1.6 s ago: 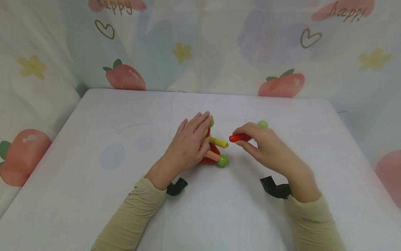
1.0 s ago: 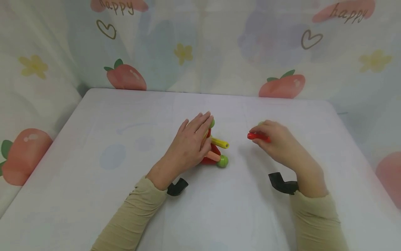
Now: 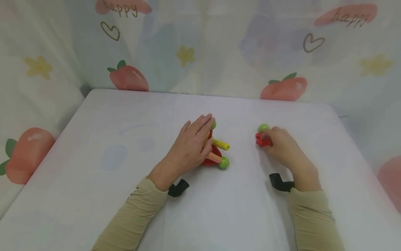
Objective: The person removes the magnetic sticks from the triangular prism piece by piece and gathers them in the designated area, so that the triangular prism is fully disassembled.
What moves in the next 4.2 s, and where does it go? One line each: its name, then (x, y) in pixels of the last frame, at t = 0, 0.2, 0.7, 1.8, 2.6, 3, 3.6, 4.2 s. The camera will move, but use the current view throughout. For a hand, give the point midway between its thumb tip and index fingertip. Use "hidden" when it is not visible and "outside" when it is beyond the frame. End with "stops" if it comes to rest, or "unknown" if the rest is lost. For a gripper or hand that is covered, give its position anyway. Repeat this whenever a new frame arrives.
long yellow magnetic stick: (221, 144) (221, 144) (221, 144) (221, 144) (221, 142) (224, 143) (224, 144) (232, 140)
right hand: (269, 145) (268, 146) (269, 146) (235, 149) (232, 145) (232, 145) (233, 145) (240, 140)

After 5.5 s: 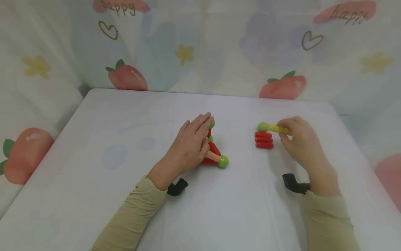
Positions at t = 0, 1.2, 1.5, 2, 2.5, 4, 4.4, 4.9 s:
long yellow magnetic stick: (280, 130) (288, 138) stops
right hand: (285, 131) (294, 141) (293, 142) (292, 141) (281, 133) (217, 156) stops

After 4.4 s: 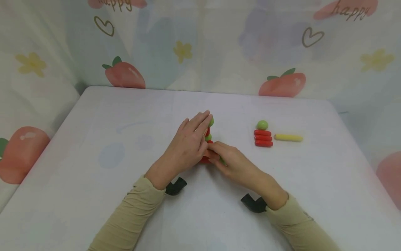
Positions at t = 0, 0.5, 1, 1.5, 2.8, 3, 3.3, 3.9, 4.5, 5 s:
long peach magnetic stick: (209, 153) (209, 153) (209, 153) (209, 153) (215, 161) (218, 162) (219, 161) (218, 159) (239, 145) (256, 131)
right hand: (213, 155) (213, 154) (213, 154) (214, 154) (219, 163) (223, 166) (224, 166) (224, 164) (242, 150) (259, 137)

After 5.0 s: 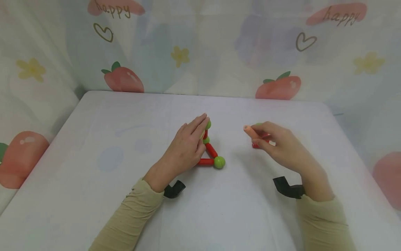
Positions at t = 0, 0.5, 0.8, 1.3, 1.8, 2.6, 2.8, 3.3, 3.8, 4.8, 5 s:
long peach magnetic stick: (253, 133) (268, 133) (276, 132) (285, 134) (284, 139) (282, 143) stops
magnetic stick-and-ball prism structure: (207, 149) (207, 148) (208, 148) (207, 148) hidden hidden hidden (207, 149) (201, 150) stops
right hand: (255, 139) (270, 132) (277, 130) (285, 132) (290, 141) (286, 144) (288, 144) (286, 138) (275, 135) (213, 169) (211, 170)

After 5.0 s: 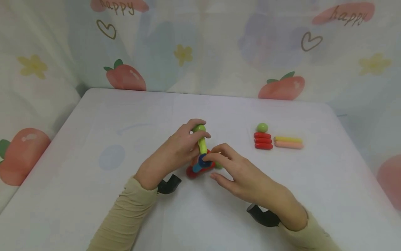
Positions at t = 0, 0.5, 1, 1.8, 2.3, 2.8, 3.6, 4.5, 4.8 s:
dark blue magnetic ball: (205, 160) (214, 164) (228, 153) (232, 151) (230, 149) (231, 147) stops
magnetic stick-and-ball prism structure: (202, 152) (202, 155) (211, 155) (214, 153) stops
left hand: (210, 140) (209, 144) (212, 148) (214, 150) (216, 147) stops
right hand: (214, 170) (216, 171) (232, 159) (235, 153) (233, 154) (233, 151) (231, 149) stops

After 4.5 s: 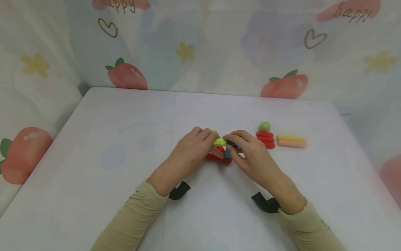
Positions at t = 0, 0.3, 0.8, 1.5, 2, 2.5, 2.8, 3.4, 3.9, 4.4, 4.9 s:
dark blue magnetic ball: (232, 144) (235, 145) (235, 147) (239, 143) (250, 136) (269, 127) (278, 123) (281, 124) (282, 126) (281, 125) (278, 127)
right hand: (233, 145) (234, 146) (233, 148) (236, 145) (248, 137) (268, 128) (277, 124) (284, 123) stops

